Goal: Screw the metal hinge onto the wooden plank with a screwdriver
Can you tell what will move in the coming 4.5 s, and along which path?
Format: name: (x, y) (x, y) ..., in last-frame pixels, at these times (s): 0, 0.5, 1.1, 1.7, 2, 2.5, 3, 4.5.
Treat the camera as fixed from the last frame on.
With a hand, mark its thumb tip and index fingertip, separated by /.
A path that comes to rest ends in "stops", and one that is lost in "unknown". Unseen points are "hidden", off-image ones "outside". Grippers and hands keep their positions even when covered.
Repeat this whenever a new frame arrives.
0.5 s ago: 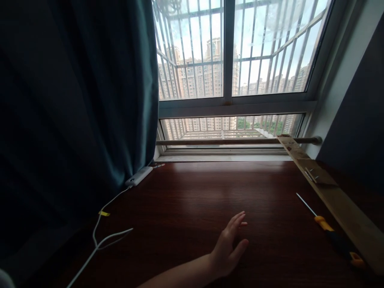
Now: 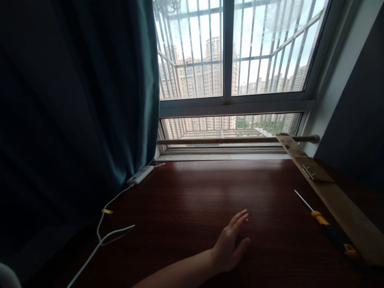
left hand: (248, 244)/(249, 216) (244, 239)/(240, 209) (250, 251)/(259, 230) (256, 249)/(260, 237) (256, 249)/(258, 236) stops

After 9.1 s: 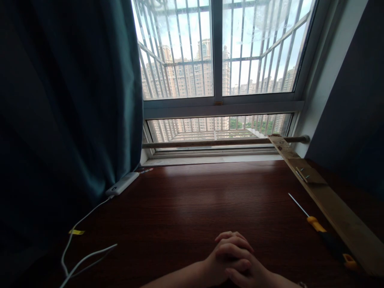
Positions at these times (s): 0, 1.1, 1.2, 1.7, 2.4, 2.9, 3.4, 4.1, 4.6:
long wooden plank: (322, 193) (322, 193) (322, 193) (322, 193) (322, 193) (322, 193) (329, 199) (326, 194) (255, 203)
small wooden piece with metal hinge: (309, 174) (309, 174) (309, 174) (309, 174) (309, 174) (309, 174) (311, 174) (308, 170) (246, 177)
left hand: (252, 274)/(252, 256) (251, 271)/(253, 255) (251, 271)/(253, 255) (251, 270)/(254, 255) outside/(255, 242) (285, 245)/(286, 235) (317, 202)/(315, 199) (319, 203)/(309, 195) (249, 212)/(245, 200)
right hand: (228, 274)/(217, 256) (230, 274)/(217, 256) (229, 274)/(217, 256) (228, 274)/(217, 256) outside/(222, 249) unknown

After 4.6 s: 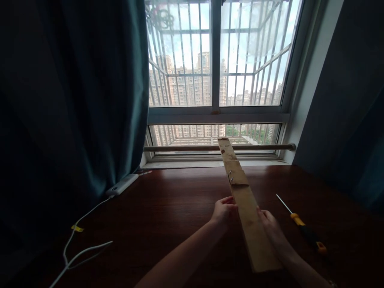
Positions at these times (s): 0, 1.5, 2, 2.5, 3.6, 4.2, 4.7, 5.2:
long wooden plank: (244, 199) (229, 202) stops
yellow and black screwdriver: (302, 226) (302, 226) (302, 226) (302, 226) (293, 216) (293, 213) (270, 201) (234, 156)
small wooden piece with metal hinge: (238, 177) (225, 180) (225, 181) (226, 181) (225, 177) (213, 177) (208, 180) (208, 182)
left hand: (239, 207)/(236, 198) (222, 209)/(220, 209) (222, 209)/(221, 210) (223, 208)/(221, 210) (226, 187)/(222, 173) (217, 184)/(218, 181) (213, 182)/(212, 181) (215, 183)/(214, 181)

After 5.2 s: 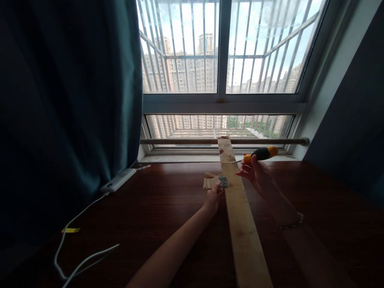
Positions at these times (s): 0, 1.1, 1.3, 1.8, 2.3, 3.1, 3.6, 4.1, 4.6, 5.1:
yellow and black screwdriver: (253, 157) (244, 163) (242, 163) (239, 165) (242, 163) (241, 165) (244, 167) (243, 167) (241, 166) (238, 167)
left hand: (221, 182)/(220, 180) (221, 182)/(221, 180) (220, 182)/(220, 179) (221, 182)/(219, 180) (221, 183)/(220, 179) (220, 182)/(220, 180) (220, 182)/(223, 189) stops
right hand: (253, 157)/(244, 156) (238, 162)/(236, 168) (235, 164)/(234, 169) (235, 166)/(241, 162) (238, 164)/(243, 161) (235, 167)/(243, 155) (238, 166)/(246, 166) (236, 166)/(245, 167) (237, 167)/(243, 162) (237, 169)/(245, 160)

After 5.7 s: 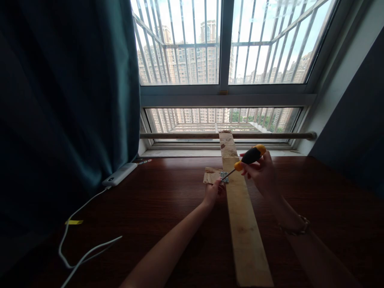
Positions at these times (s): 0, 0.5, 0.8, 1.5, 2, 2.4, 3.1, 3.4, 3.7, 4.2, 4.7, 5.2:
right hand: (240, 162)/(253, 156) (240, 165)/(247, 155) (240, 162)/(252, 155) (243, 163)/(252, 152) (244, 161)/(255, 149) (246, 159)/(256, 148) (245, 160)/(255, 146) (244, 161)/(260, 143) (249, 160)/(261, 139) (248, 159)/(261, 140) (245, 159)/(257, 142) (237, 150)/(245, 149)

